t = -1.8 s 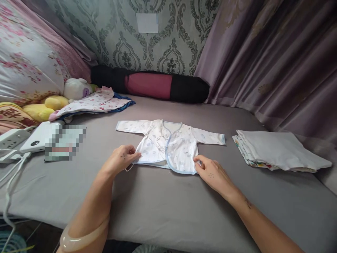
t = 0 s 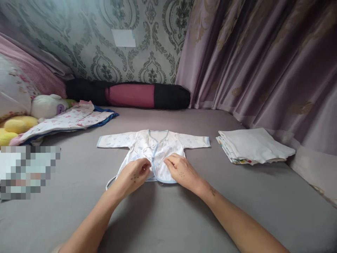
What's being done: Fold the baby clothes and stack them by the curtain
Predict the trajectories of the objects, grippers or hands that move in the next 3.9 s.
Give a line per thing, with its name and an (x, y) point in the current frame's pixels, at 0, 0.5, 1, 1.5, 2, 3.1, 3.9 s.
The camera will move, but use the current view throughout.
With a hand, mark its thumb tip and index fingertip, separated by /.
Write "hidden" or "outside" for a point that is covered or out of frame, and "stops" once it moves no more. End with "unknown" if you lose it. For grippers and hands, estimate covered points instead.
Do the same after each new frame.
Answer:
left hand: (149, 168)/(152, 171) (162, 165)/(166, 161) (155, 161)/(157, 156) (154, 159)/(157, 150) (152, 156)/(147, 146) (153, 158)/(153, 152) (153, 154)/(153, 155)
right hand: (166, 162)/(164, 167) (168, 155)/(167, 150) (163, 140)/(159, 141) (156, 135)/(155, 137) (156, 136)/(155, 135) (148, 127)/(146, 128) (162, 138)/(158, 139)

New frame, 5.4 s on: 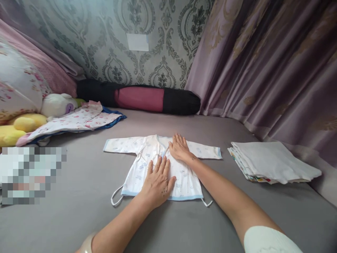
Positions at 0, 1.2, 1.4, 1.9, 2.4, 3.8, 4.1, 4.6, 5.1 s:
left hand: (174, 177)/(170, 161) (145, 163)/(144, 155) (138, 159)/(138, 153) (121, 195)/(117, 194) (109, 181)/(103, 184) (162, 155)/(162, 148) (171, 162)/(172, 153) (168, 157)/(170, 151) (174, 148)/(175, 148)
right hand: (170, 142)/(174, 136) (147, 146)/(151, 137) (148, 145)/(150, 137) (175, 152)/(170, 145) (191, 152)/(187, 146) (187, 158)/(181, 152) (175, 168)/(175, 154) (169, 174)/(171, 159) (188, 156)/(180, 154)

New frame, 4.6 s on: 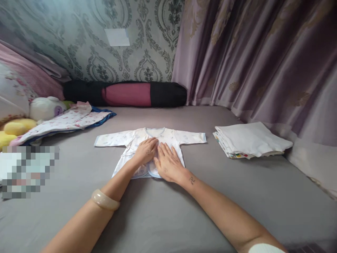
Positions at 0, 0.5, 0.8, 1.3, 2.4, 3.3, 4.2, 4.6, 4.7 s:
left hand: (156, 145)/(158, 141) (161, 138)/(163, 138) (171, 138)/(174, 136) (176, 140)/(176, 134) (181, 143)/(177, 133) (150, 141)/(151, 134) (150, 144)/(154, 143) (151, 144)/(153, 138) (150, 145)/(153, 139)
right hand: (155, 159)/(159, 146) (172, 142)/(166, 141) (194, 134)/(190, 132) (202, 137)/(206, 135) (200, 124)/(200, 126) (163, 129)/(162, 129) (154, 141)/(152, 138) (156, 141)/(161, 134) (159, 140)/(166, 133)

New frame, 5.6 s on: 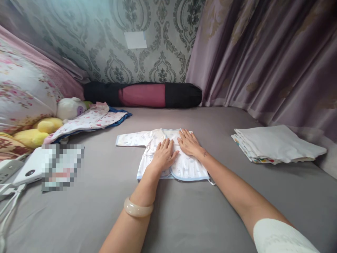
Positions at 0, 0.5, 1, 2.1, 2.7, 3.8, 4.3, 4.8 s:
left hand: (177, 150)/(173, 141) (170, 143)/(170, 136) (137, 134)/(138, 131) (124, 142)/(119, 142) (124, 130)/(121, 132) (161, 131)/(158, 132) (173, 143)/(175, 137) (162, 141)/(160, 136)
right hand: (178, 139)/(180, 132) (175, 138)/(176, 131) (162, 144)/(163, 136) (149, 138)/(151, 132) (148, 139)/(151, 134) (179, 132)/(175, 135) (175, 134)/(172, 133) (178, 138)/(177, 129)

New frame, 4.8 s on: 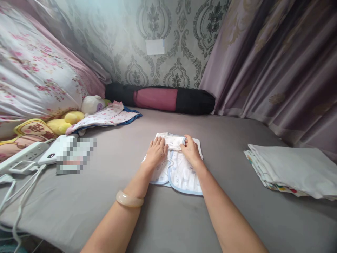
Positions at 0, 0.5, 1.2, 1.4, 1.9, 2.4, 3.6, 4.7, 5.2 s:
left hand: (166, 146)/(165, 140) (171, 145)/(171, 138) (171, 147)/(172, 141) (172, 145)/(172, 139) (174, 147)/(171, 139) (171, 169)/(174, 156) (168, 186)/(169, 183) (166, 183)/(164, 178) (146, 171)/(153, 172)
right hand: (182, 144)/(184, 135) (181, 145)/(179, 136) (175, 149)/(173, 141) (176, 146)/(176, 139) (177, 146)/(179, 140) (179, 169)/(177, 157) (175, 187)/(171, 170) (188, 181)/(180, 179) (199, 178)/(190, 180)

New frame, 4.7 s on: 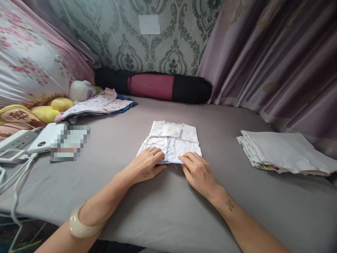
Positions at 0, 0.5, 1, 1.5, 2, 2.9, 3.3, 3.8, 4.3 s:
white baby shirt with blue trim: (171, 143) (172, 144) (172, 149) (172, 142) (174, 138) (174, 137) (173, 137) (173, 137) (176, 137)
left hand: (164, 166)/(162, 163) (144, 157)/(152, 158) (142, 163)/(153, 164) (150, 142)/(157, 141) (155, 130)/(159, 129) (154, 124)/(154, 122) (153, 123)/(153, 122) (153, 125)/(153, 123) (165, 130)/(167, 126)
right hand: (185, 164)/(178, 163) (195, 161)/(187, 163) (200, 167)/(190, 169) (198, 150)/(184, 146) (192, 132)/(186, 132) (200, 126)/(196, 132) (200, 130)/(197, 133) (199, 131)/(198, 132) (193, 131)/(189, 126)

